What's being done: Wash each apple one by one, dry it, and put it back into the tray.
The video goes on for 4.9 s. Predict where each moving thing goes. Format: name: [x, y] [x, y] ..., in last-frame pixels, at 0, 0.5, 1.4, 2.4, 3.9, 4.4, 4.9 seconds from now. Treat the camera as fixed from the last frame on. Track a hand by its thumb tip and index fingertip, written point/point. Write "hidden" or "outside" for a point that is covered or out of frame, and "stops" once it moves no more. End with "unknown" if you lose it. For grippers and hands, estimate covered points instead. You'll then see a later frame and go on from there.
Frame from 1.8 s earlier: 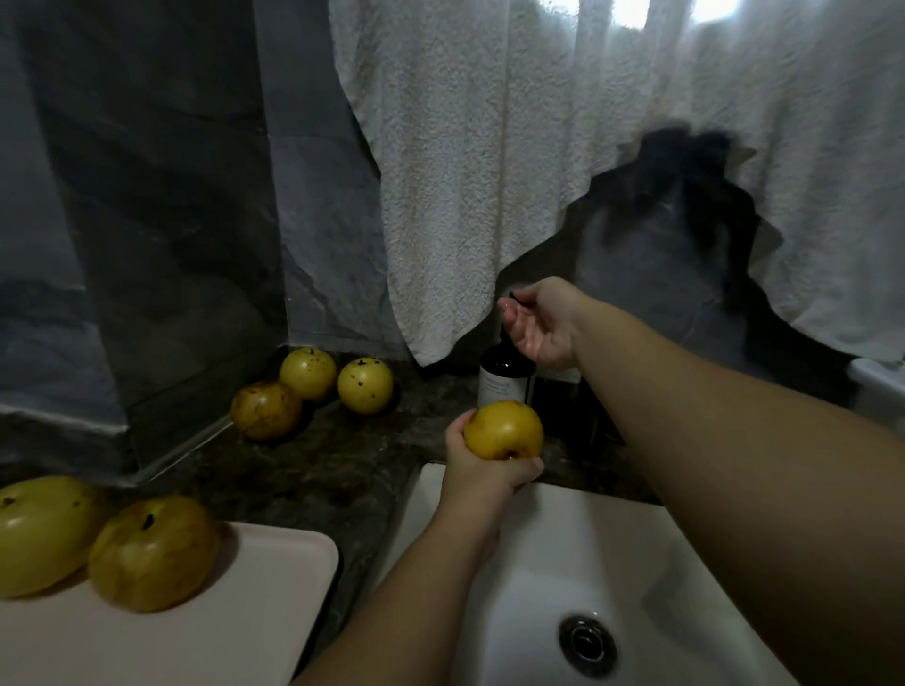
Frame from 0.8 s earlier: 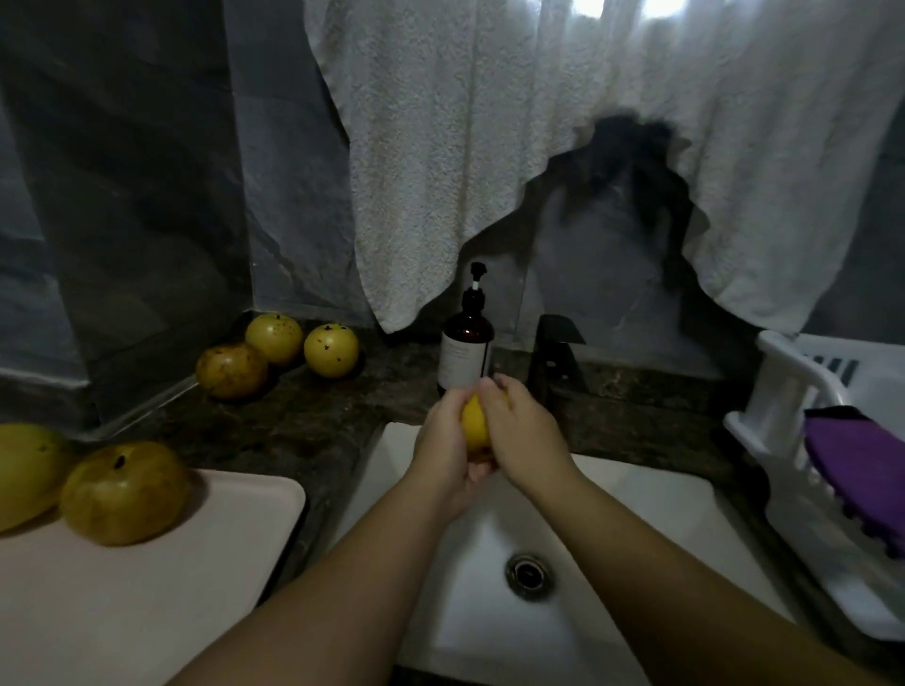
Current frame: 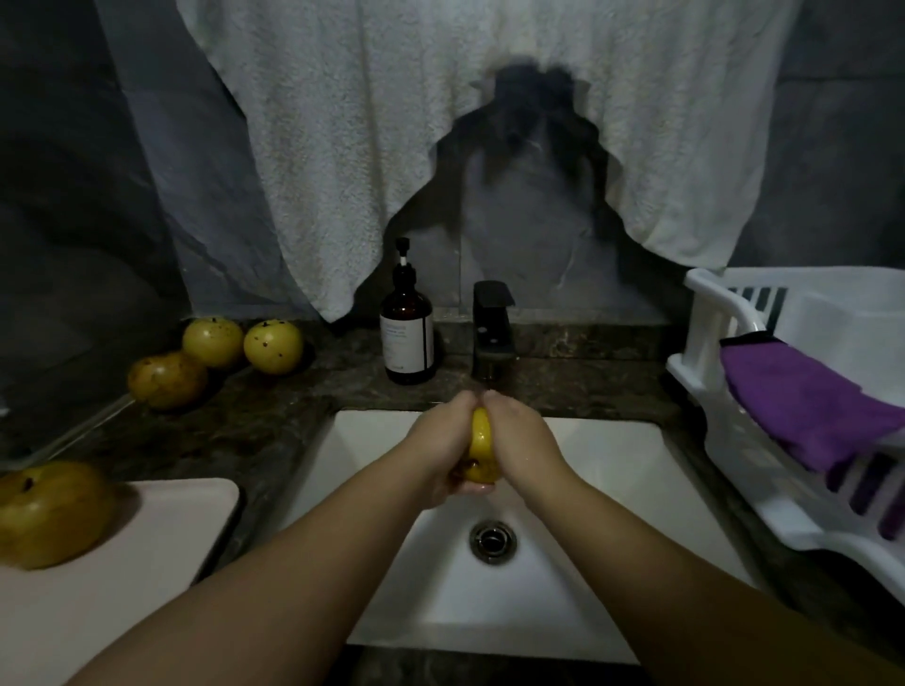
small yellow apple: [481, 440] [491, 430] [485, 428] [469, 412] [482, 418] [480, 424] [493, 431]
left hand: [476, 395]/[488, 414] [484, 397]/[500, 404] [478, 375]/[511, 402] [449, 386]/[484, 383] [462, 391]/[488, 401] [465, 388]/[496, 398] [474, 380]/[488, 374]
right hand: [491, 390]/[474, 397] [502, 380]/[481, 371] [499, 378]/[475, 387] [442, 408]/[460, 369] [452, 392]/[461, 381] [459, 394]/[458, 381] [490, 372]/[480, 394]

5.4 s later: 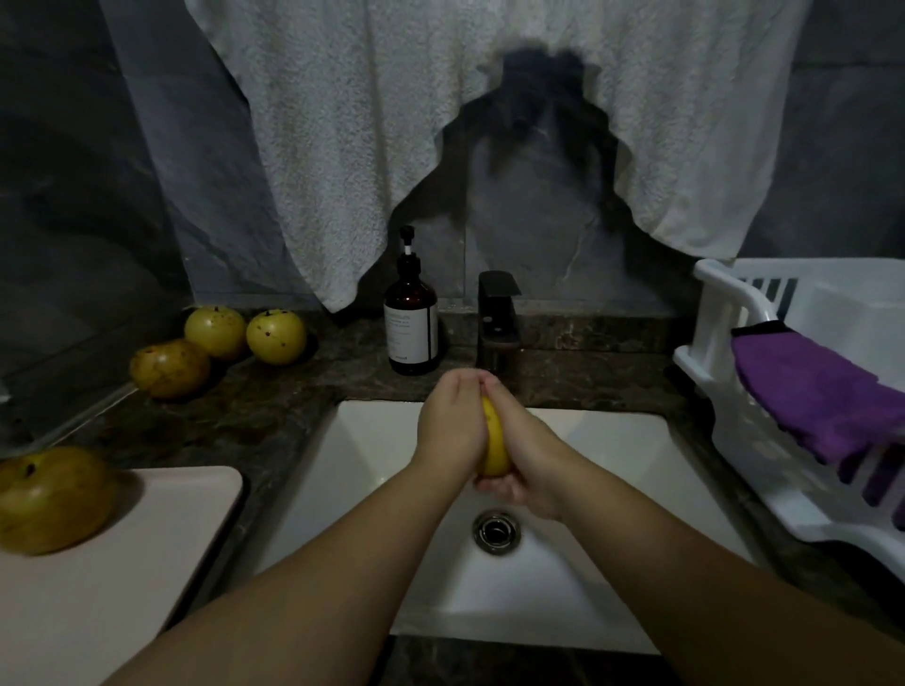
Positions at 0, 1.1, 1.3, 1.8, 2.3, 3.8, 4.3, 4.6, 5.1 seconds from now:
small yellow apple: [489, 436] [490, 412] [487, 407] [487, 401] [487, 414] [494, 434] [491, 447] stops
left hand: [469, 368]/[488, 369] [515, 378]/[494, 379] [520, 388]/[487, 371] [520, 397]/[487, 361] [516, 377]/[493, 370] [484, 374]/[498, 396] [492, 386]/[516, 429] [488, 401]/[495, 411] [477, 393]/[495, 396]
right hand: [486, 376]/[475, 416] [525, 350]/[516, 340] [525, 304]/[518, 303] [508, 307]/[505, 289] [534, 345]/[525, 361] [491, 379]/[485, 403] [491, 386]/[478, 397] [487, 396]/[481, 419] [491, 393]/[480, 430]

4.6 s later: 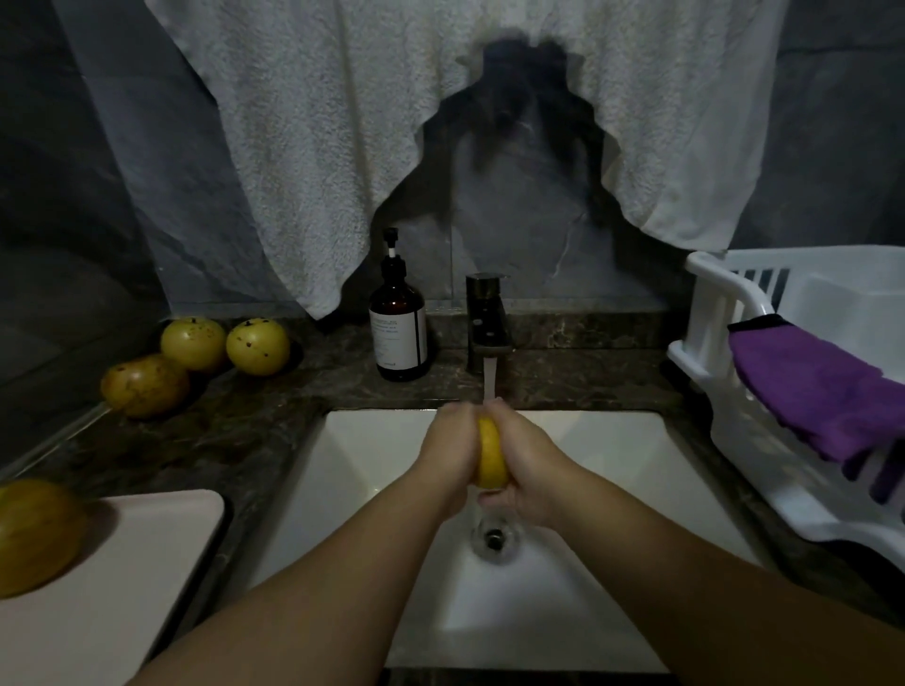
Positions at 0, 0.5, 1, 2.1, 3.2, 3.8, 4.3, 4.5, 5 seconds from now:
left hand: [481, 406]/[488, 415] [469, 398]/[488, 400] [470, 390]/[483, 407] [488, 382]/[488, 408] [488, 388]/[500, 414] [488, 377]/[485, 409] [482, 380]/[489, 405] [480, 382]/[482, 409] [489, 374]/[482, 409]
right hand: [480, 401]/[474, 424] [483, 398]/[473, 436] [485, 397]/[482, 447] [494, 378]/[489, 408] [490, 385]/[485, 393] [501, 387]/[487, 418] [497, 383]/[486, 417] [496, 385]/[490, 405] [496, 393]/[480, 451]

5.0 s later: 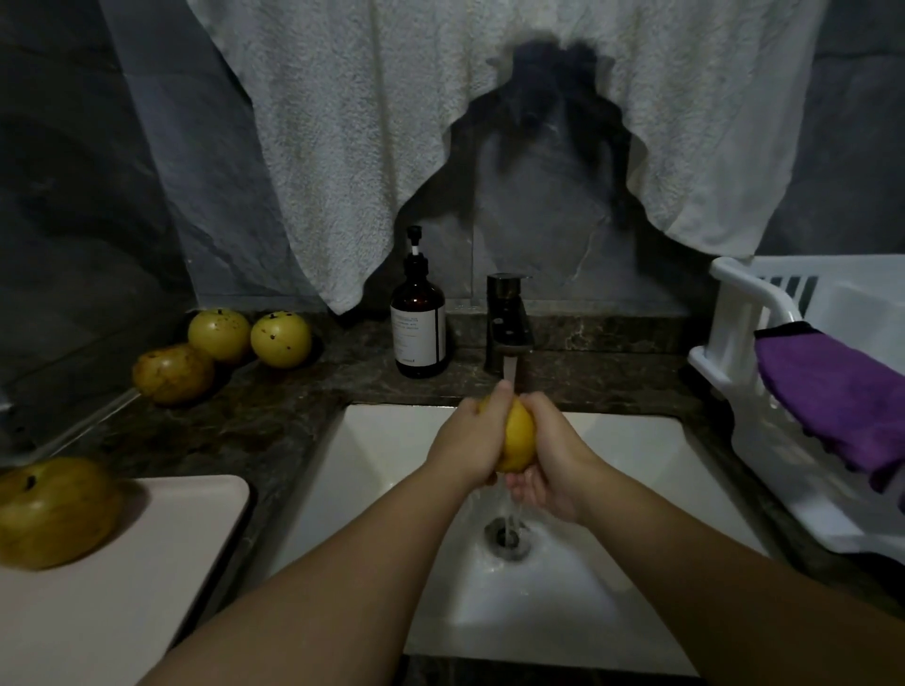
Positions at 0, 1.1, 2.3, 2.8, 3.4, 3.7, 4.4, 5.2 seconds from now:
left hand: [509, 373]/[500, 408] [504, 381]/[526, 431] [493, 407]/[511, 419] [500, 402]/[515, 415] [502, 395]/[512, 402] [499, 400]/[506, 401] [490, 395]/[501, 388] [488, 383]/[501, 425]
right hand: [514, 393]/[497, 450] [501, 388]/[500, 384] [488, 428]/[506, 393] [490, 451]/[501, 400] [487, 450]/[502, 389] [532, 387]/[503, 454] [500, 394]/[507, 395] [502, 388]/[487, 442]

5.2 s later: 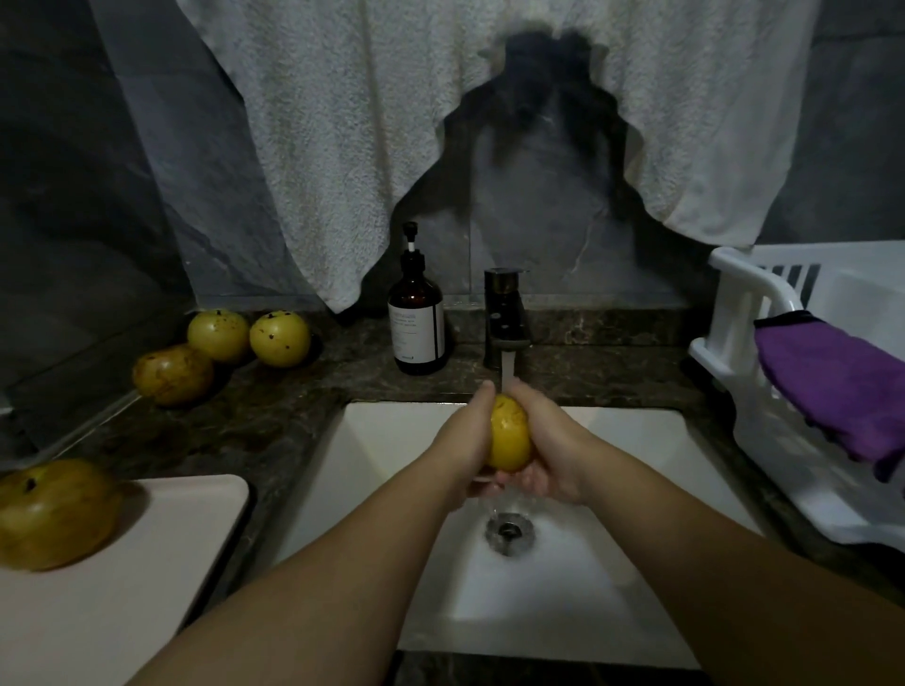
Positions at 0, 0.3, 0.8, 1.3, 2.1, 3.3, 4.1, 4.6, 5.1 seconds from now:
small yellow apple: [509, 433] [505, 428] [502, 425] [501, 432] [510, 434] [507, 424] [550, 432] [562, 411] [574, 390]
left hand: [487, 378]/[501, 420] [494, 368]/[502, 397] [488, 363]/[508, 407] [488, 377]/[514, 417] [494, 391]/[503, 437] [511, 386]/[496, 391] [494, 390]/[503, 417] [489, 404]/[511, 428] [502, 540]/[514, 472]
right hand: [501, 383]/[487, 438] [508, 373]/[496, 394] [501, 373]/[494, 384] [478, 414]/[493, 389] [514, 385]/[512, 425] [481, 311]/[496, 263] [516, 458]/[543, 389] [526, 433]/[561, 370] [538, 422]/[574, 361]

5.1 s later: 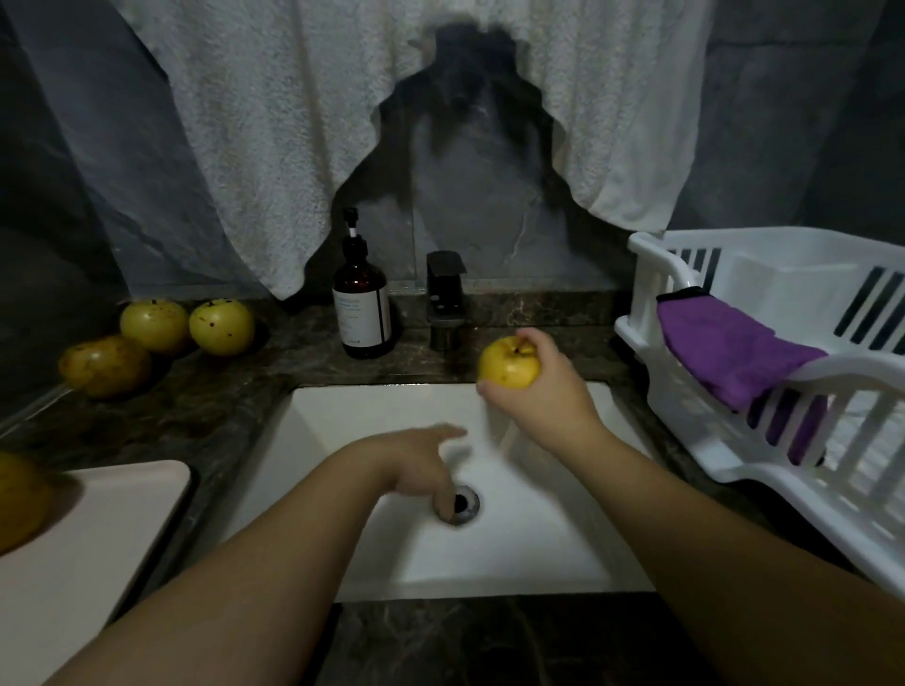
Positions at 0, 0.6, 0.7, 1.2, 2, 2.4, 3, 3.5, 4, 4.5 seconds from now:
small yellow apple: [509, 366] [469, 410] [466, 408] [441, 411] [559, 357] [539, 308] [479, 387] [449, 386] [465, 405] [462, 394]
purple cloth with black trim: [725, 348] [725, 348] [725, 348] [725, 348] [680, 332] [637, 292] [528, 395] [475, 400] [482, 410] [479, 400]
left hand: [445, 507]/[458, 446] [466, 381]/[476, 410] [473, 387]/[478, 408] [461, 384]/[438, 388] [579, 318]/[556, 338] [547, 258]/[548, 289] [481, 347]/[485, 378] [440, 340]/[477, 367] [474, 351]/[497, 372] [464, 335]/[499, 365]
right hand: [477, 396]/[510, 340] [442, 442]/[459, 365] [434, 447]/[451, 363] [526, 471]/[513, 453] [739, 373]/[726, 332] [648, 188]/[640, 229] [527, 316]/[523, 334] [474, 355]/[461, 349] [476, 350]/[473, 334] [478, 343]/[469, 328]

